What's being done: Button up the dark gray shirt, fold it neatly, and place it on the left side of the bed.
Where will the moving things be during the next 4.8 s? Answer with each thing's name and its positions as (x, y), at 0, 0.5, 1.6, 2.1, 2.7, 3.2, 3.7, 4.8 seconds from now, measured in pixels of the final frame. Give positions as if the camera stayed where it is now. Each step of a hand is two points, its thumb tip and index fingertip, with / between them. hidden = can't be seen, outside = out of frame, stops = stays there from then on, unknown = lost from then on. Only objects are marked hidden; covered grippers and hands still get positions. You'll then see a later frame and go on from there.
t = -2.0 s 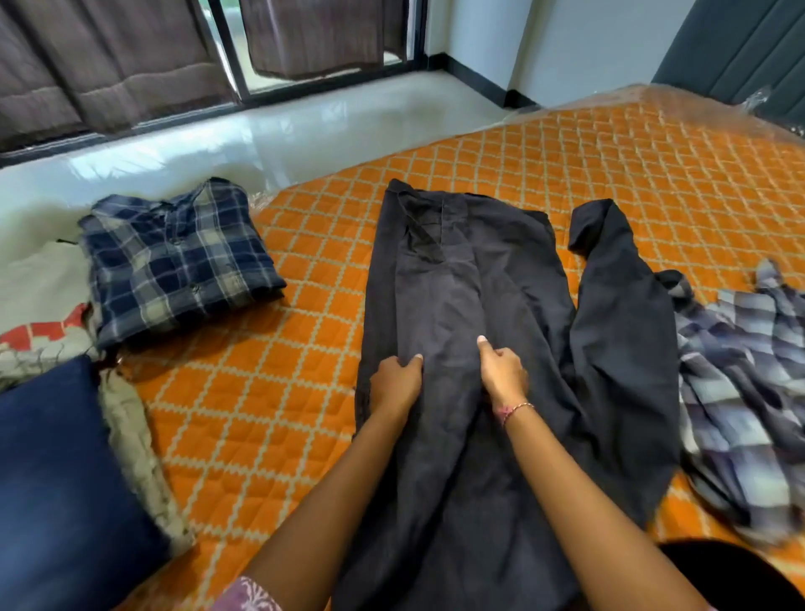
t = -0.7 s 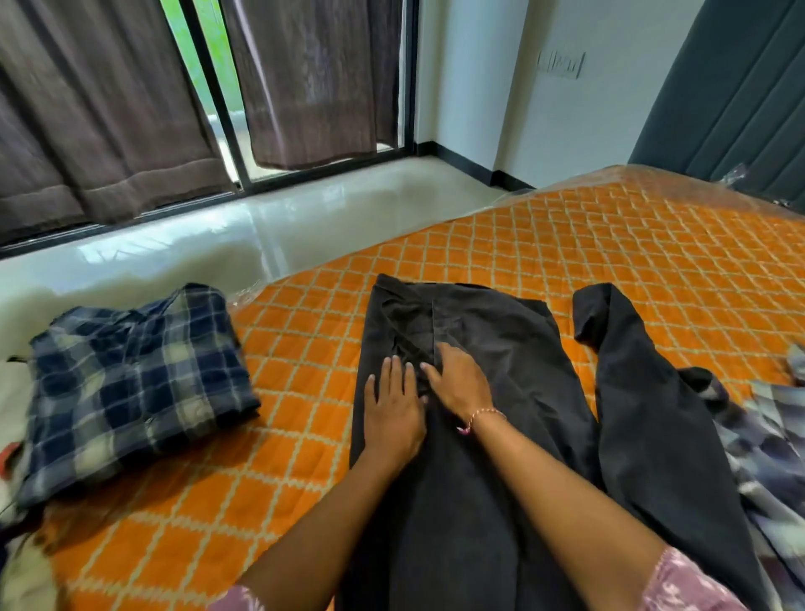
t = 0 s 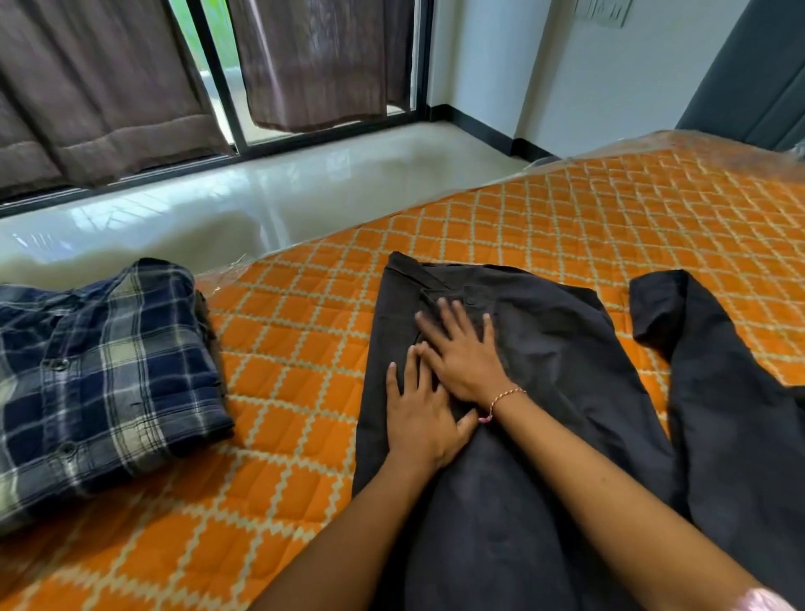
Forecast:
dark gray shirt: (528, 479) (554, 511) outside outside outside outside outside outside
left hand: (488, 404)/(447, 353) (510, 420)/(483, 363) outside/(352, 584) (452, 595)/(423, 481) (255, 599)/outside outside outside outside
right hand: (421, 335)/(428, 306) (693, 407)/(728, 363) outside outside outside outside outside (267, 583)/(278, 587)

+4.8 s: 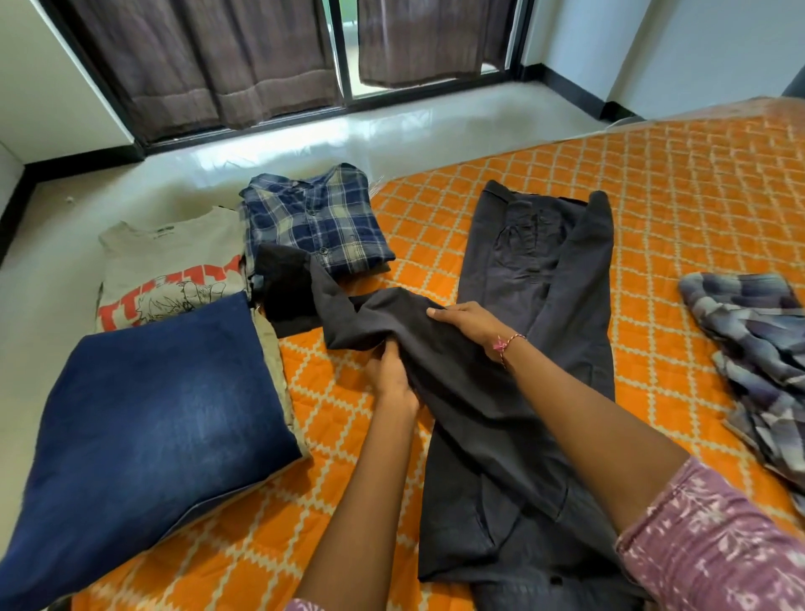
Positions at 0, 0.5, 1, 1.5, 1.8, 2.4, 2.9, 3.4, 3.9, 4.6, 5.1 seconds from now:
dark gray shirt: (503, 397) (505, 406) (512, 393) (528, 367) (534, 322) (521, 315) (516, 320) (513, 364) (516, 397) (512, 383) (502, 331)
left hand: (396, 332)/(402, 327) (364, 353)/(382, 355) (321, 355)/(316, 365) (526, 282)/(519, 269) (577, 236)/(561, 240) (532, 217)/(540, 187) (510, 257)/(499, 239) (463, 339)/(451, 322) (327, 328)/(327, 333) (302, 293)/(292, 280) (501, 268)/(518, 229)
right hand: (426, 312)/(425, 325) (429, 313)/(440, 309) (508, 428)/(483, 401) (566, 297)/(570, 278) (568, 251)/(588, 230) (521, 246)/(535, 226) (527, 260)/(545, 247) (505, 344)/(527, 318) (420, 437)/(429, 396) (450, 439)/(439, 419) (497, 205)/(463, 209)

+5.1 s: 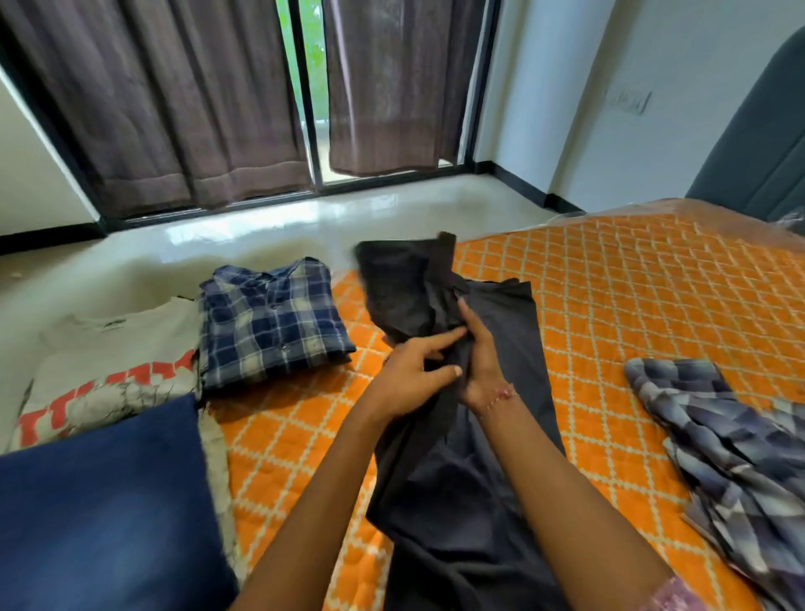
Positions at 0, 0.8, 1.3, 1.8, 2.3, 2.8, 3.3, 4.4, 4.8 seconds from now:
dark gray shirt: (459, 435) (487, 414) (489, 456) (487, 485) (499, 497) (503, 506) (493, 476) (483, 395) (490, 383)
left hand: (456, 370)/(469, 332) (473, 370)/(470, 369) (458, 378)/(477, 384) (444, 408)/(433, 422) (441, 431)/(419, 433) (517, 488)/(479, 440) (534, 523)/(476, 467) (468, 311)/(442, 307) (469, 301)/(465, 288)
right hand: (449, 311)/(418, 313) (510, 357)/(511, 354) (496, 393)/(499, 417) (484, 515)/(515, 548) (537, 562)/(563, 602) outside (514, 450)/(538, 425) (504, 305)/(512, 312) (537, 297)/(542, 283)

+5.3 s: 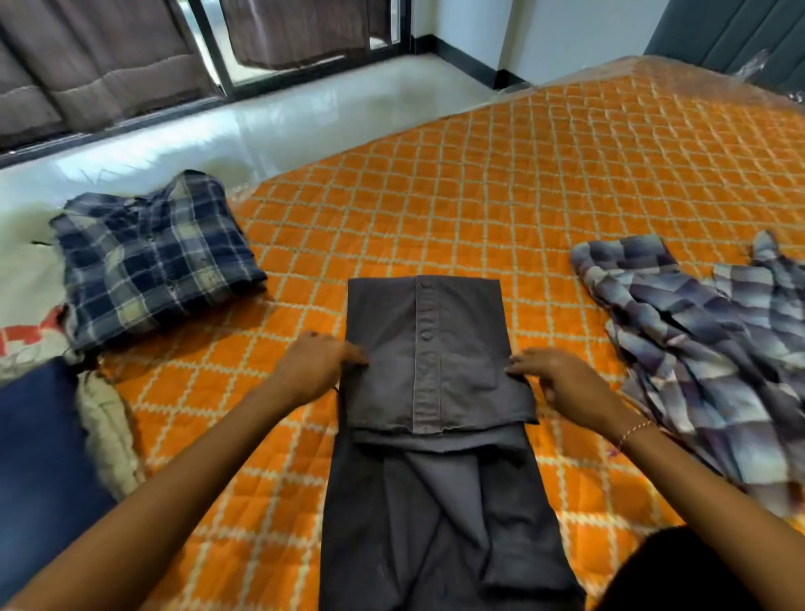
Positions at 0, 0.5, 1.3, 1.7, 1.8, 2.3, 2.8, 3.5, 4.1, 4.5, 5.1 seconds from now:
dark gray shirt: (434, 435) (433, 443) (431, 441) (447, 390) (449, 398) (440, 397) (441, 403) (428, 410) (443, 397) (409, 379) (232, 266)
left hand: (339, 356)/(370, 350) (416, 409)/(400, 381) (364, 567)/(387, 538) (378, 391)/(382, 407) (379, 399)/(384, 415) (374, 373)/(363, 360) (431, 419)/(425, 381) (523, 341)/(506, 333) (365, 416)/(369, 429) (290, 390)/(298, 379) (72, 266)/(66, 274)
right hand: (547, 377)/(509, 364) (447, 419)/(445, 361) (512, 537)/(510, 496) (517, 402)/(517, 418) (521, 404)/(521, 421) (530, 387)/(535, 387) (441, 421)/(456, 380) (552, 418)/(557, 430) (512, 422)/(509, 412) (440, 395)/(439, 369) (203, 222)/(223, 208)

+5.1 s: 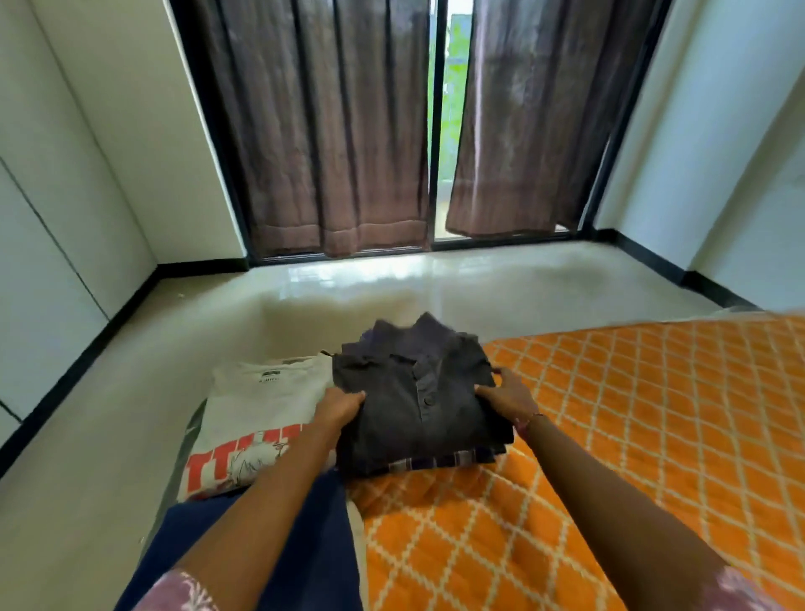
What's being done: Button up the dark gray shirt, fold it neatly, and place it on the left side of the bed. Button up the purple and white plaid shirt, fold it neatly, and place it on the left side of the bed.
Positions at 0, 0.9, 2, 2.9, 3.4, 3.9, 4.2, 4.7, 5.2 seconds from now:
left hand: (364, 388)/(348, 388) (444, 435)/(432, 389) outside outside outside/(803, 372) (774, 498)/outside outside outside outside
right hand: (470, 384)/(481, 373) (496, 446)/(508, 414) outside outside outside outside outside outside outside

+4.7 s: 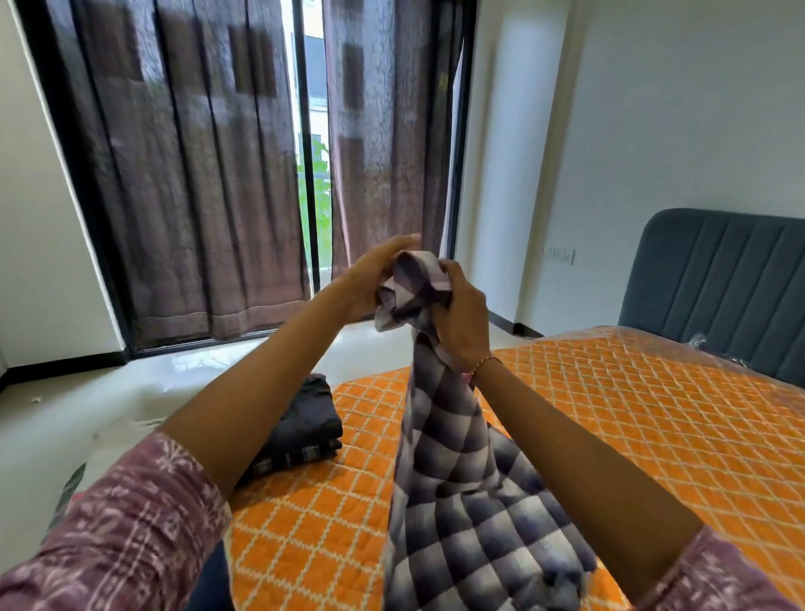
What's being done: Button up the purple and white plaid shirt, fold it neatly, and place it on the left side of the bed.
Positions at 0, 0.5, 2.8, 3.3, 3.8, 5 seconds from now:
purple and white plaid shirt: (463, 472) (455, 468) (449, 518) (466, 496) (462, 526) (489, 453)
left hand: (427, 246)/(428, 269) (416, 256)/(413, 274) (443, 376)/(448, 368) (364, 402)/(363, 408) (484, 487)/(497, 485) (463, 278)/(465, 282)
right hand: (428, 292)/(434, 260) (447, 255)/(450, 268) unknown

